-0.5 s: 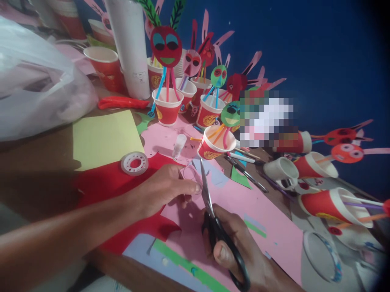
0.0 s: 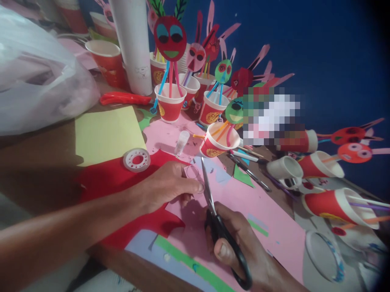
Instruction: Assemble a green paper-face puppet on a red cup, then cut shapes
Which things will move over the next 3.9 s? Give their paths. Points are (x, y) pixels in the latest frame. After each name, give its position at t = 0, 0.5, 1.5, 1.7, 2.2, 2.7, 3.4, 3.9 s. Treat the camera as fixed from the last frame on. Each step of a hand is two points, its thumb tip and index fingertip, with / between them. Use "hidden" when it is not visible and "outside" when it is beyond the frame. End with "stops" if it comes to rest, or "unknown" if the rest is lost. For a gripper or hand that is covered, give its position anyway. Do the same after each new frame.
left hand: (203, 188)/(195, 199) (205, 187)/(199, 198) (202, 186)/(198, 196) (202, 187)/(197, 197) (200, 187)/(195, 193) (199, 187)/(193, 194) (204, 183)/(199, 191) (201, 187)/(197, 193)

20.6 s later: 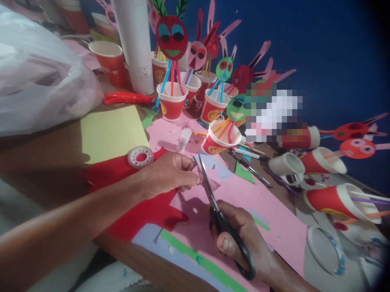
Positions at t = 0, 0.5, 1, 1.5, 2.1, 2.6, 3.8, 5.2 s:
left hand: (202, 181)/(196, 184) (202, 180)/(197, 184) (209, 175)/(201, 182) (203, 179)/(196, 183) stops

